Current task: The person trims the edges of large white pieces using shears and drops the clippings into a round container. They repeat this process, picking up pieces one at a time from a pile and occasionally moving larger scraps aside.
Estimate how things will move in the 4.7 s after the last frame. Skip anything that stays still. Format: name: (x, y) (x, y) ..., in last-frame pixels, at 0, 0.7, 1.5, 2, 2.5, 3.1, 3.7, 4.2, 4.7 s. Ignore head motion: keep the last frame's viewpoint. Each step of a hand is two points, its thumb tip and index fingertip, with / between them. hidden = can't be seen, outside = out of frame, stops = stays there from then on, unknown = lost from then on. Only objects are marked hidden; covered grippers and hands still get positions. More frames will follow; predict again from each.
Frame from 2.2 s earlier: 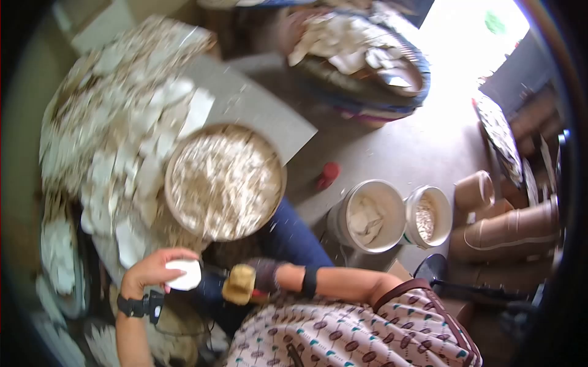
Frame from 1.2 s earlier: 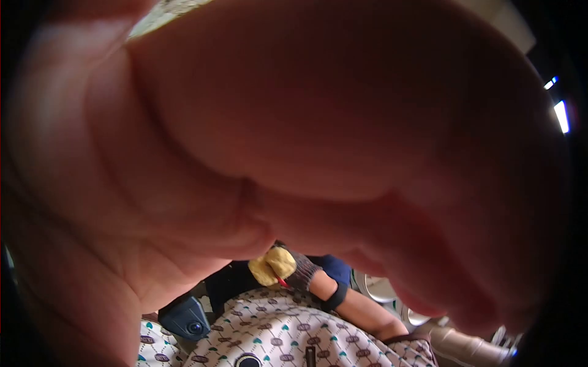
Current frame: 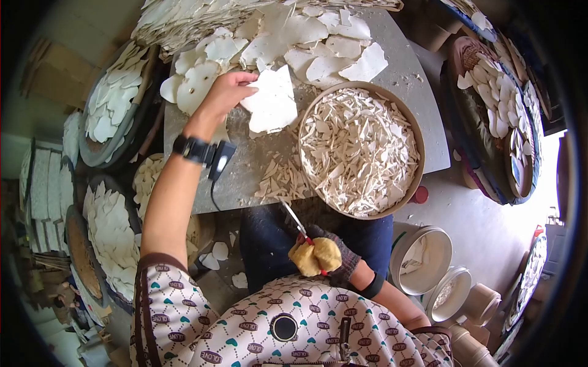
shears with padded yellow and red handles: (309, 244) (308, 224) (306, 232) (306, 228) (308, 228) (304, 234) (304, 234) (308, 236) (314, 237)
large lobed white slice: (271, 101) (247, 185) (263, 200) (268, 202) (269, 199) (264, 203) (267, 212) (271, 219) (268, 210)
left hand: (256, 90)/(259, 81) (241, 203)/(223, 183) (262, 211)/(238, 189) (265, 212)/(244, 190) (268, 210)/(247, 188) (258, 213)/(247, 183) (260, 220)/(252, 188) (264, 227)/(260, 193) (254, 220)/(243, 185)
right hand: (314, 233)/(306, 241) (304, 232)/(299, 230) (295, 245)/(294, 239) (296, 239)/(291, 231) (296, 249)/(297, 236) (297, 243)/(294, 244) (293, 247)/(293, 242) (298, 251)/(297, 245) (303, 256)/(300, 246)

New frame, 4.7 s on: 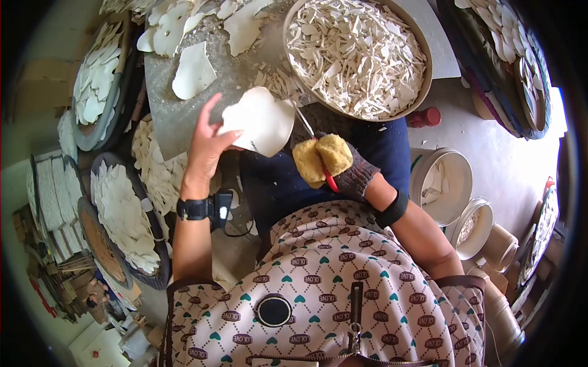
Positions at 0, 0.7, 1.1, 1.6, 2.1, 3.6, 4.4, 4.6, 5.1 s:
shears with padded yellow and red handles: (317, 147) (314, 158) (306, 159) (312, 159) (316, 134) (334, 140) (339, 143) (339, 143) (334, 149)
large lobed white slice: (258, 121) (245, 111) (230, 116) (239, 119) (258, 104) (290, 107) (295, 111) (295, 110) (265, 87)
left hand: (241, 133)/(225, 99) (239, 115)/(215, 88) (228, 123)/(231, 118) (238, 127)/(240, 120) (254, 119)/(247, 102) (285, 116)/(277, 82) (290, 120)/(287, 86) (290, 118)/(288, 83) (252, 89)/(229, 73)
right hand: (307, 171)/(302, 160) (308, 179)/(306, 171) (318, 175)/(303, 162) (323, 173)/(308, 164) (304, 155)/(299, 144) (322, 157)/(320, 150) (327, 161)/(325, 155) (328, 157)/(325, 153) (329, 161)/(324, 158)

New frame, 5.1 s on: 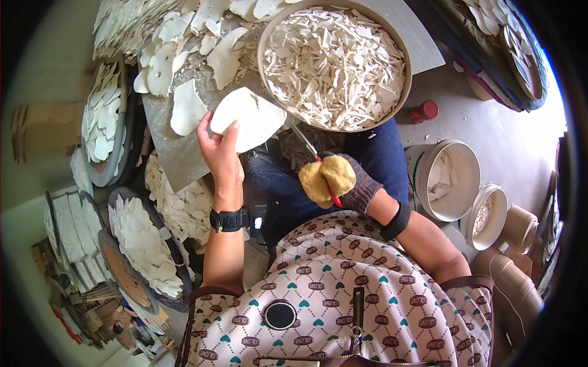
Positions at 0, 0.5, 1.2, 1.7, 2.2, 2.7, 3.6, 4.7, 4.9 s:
shears with padded yellow and red handles: (321, 165) (319, 163) (313, 162) (295, 162) (296, 176) (303, 180) (307, 180) (301, 171) (306, 180)
large lobed white slice: (247, 118) (252, 122) (231, 127) (231, 147) (216, 164) hidden hidden hidden hidden
curved notched white slice: (225, 57) (225, 57) (225, 57) (225, 57) (225, 57) (225, 57) (202, 71) hidden hidden
left hand: (235, 123)/(214, 111) (241, 126)/(225, 102) (221, 148)/(211, 125) (219, 160)/(203, 139) (206, 171)/(194, 154) (76, 156)/(75, 146) (185, 93)/(188, 87) (231, 19)/(234, 18) (262, 9)/(244, 7)
right hand: (317, 178)/(313, 175) (314, 197)/(309, 178) (321, 163)/(309, 161) (303, 160)/(287, 165) (296, 194)/(291, 188) (302, 195)/(301, 190) (308, 186)/(304, 188) (299, 180)/(299, 192) (309, 191)/(305, 188)

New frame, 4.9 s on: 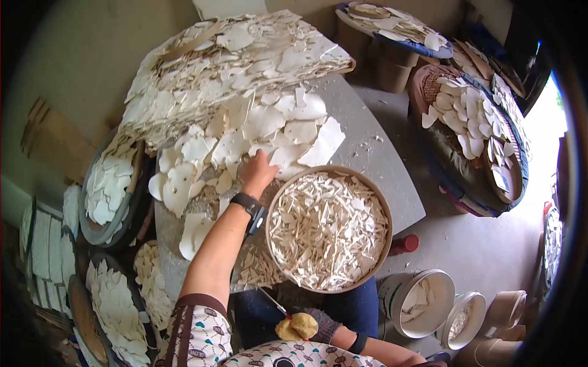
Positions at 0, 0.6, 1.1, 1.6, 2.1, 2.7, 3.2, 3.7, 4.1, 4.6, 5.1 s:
shears with padded yellow and red handles: (290, 319) (296, 313) (288, 309) (285, 317) (289, 316) (291, 312) (297, 311) (292, 310) (293, 314) (306, 324) (307, 350)
elongated white slice: (287, 156) (239, 243) (246, 291) (242, 286) (248, 286) (262, 293) (269, 284) (270, 297) (264, 300) (251, 312) (316, 172)
left hand: (277, 166)/(262, 158) (227, 262)/(225, 246) (235, 300)/(224, 287) (236, 288)/(223, 277) (243, 287)/(232, 273) (257, 292)/(249, 275) (267, 285)/(258, 264) (267, 298)/(262, 276) (262, 301)/(262, 282) (251, 312)/(261, 296) (302, 189)/(316, 160)
right hand: (291, 328)/(289, 324) (296, 322)/(288, 322) (280, 327)/(275, 316) (278, 331)/(273, 326) (281, 333)/(278, 323) (283, 329)/(282, 319) (290, 325)/(288, 317) (281, 330)/(279, 317) (286, 333)/(284, 321) (303, 329)/(301, 330) (296, 355)/(290, 346)

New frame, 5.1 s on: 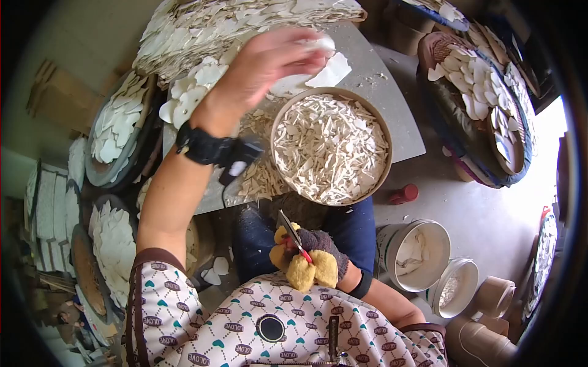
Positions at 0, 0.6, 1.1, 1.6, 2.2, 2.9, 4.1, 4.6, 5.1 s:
shears with padded yellow and red handles: (303, 255) (288, 231) (291, 210) (283, 225) (277, 237) (278, 220) (271, 212) (268, 219) (272, 224)
small white fragment: (238, 98) (243, 94) (259, 146) (204, 201) hidden hidden hidden hidden hidden
small pointed white slice: hidden hidden (236, 97) (236, 97) (236, 95) (239, 164) (239, 186) (240, 189) (243, 198)
left hand: (306, 45)/(318, 35) (246, 88)/(237, 98) (254, 150)/(255, 144) (193, 201)/(199, 198) (222, 98)/(223, 96) (227, 170)/(226, 159) (237, 187)/(237, 179) (236, 192)/(232, 179) (239, 199)/(241, 188)
right hand: (291, 260)/(285, 248) (283, 227)/(279, 230) (299, 211)/(285, 212) (285, 236)/(277, 232) (280, 244)/(274, 240) (286, 225)/(274, 229) (266, 229)/(262, 220) (264, 237)/(260, 229) (265, 239)/(265, 235)

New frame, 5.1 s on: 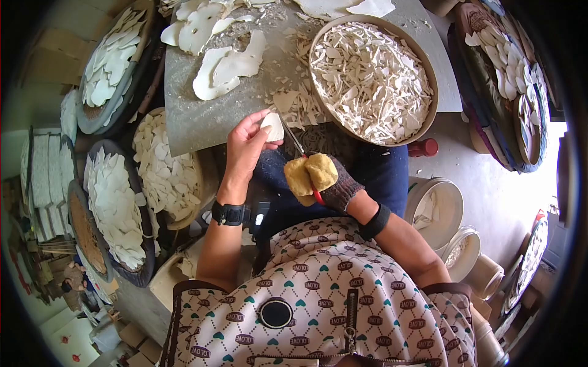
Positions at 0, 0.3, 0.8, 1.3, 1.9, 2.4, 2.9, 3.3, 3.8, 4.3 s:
shears with padded yellow and red handles: (306, 161) (306, 157) (306, 159) (301, 162) (290, 187) (308, 186) (317, 157) (319, 160) (320, 158) (321, 155)
triangular white scrap: (285, 100) (285, 100) (285, 100) (285, 100) (285, 100) (270, 96) (290, 117) (289, 122) stops
left hand: (269, 127)/(271, 113) (266, 123)/(262, 112) (265, 122)/(262, 112) (262, 125)/(261, 116) (215, 114)/(217, 107) (262, 98)/(256, 91) (288, 121)/(282, 105) (289, 122)/(288, 112) stops
right hand: (298, 179)/(296, 174) (297, 176)/(292, 167) (298, 179)/(294, 171) (294, 183)/(292, 176) (286, 194)/(278, 191) (301, 190)/(299, 188) (310, 175)/(303, 165) (311, 178)/(309, 172) (310, 177)/(306, 165) (309, 175)/(302, 163)

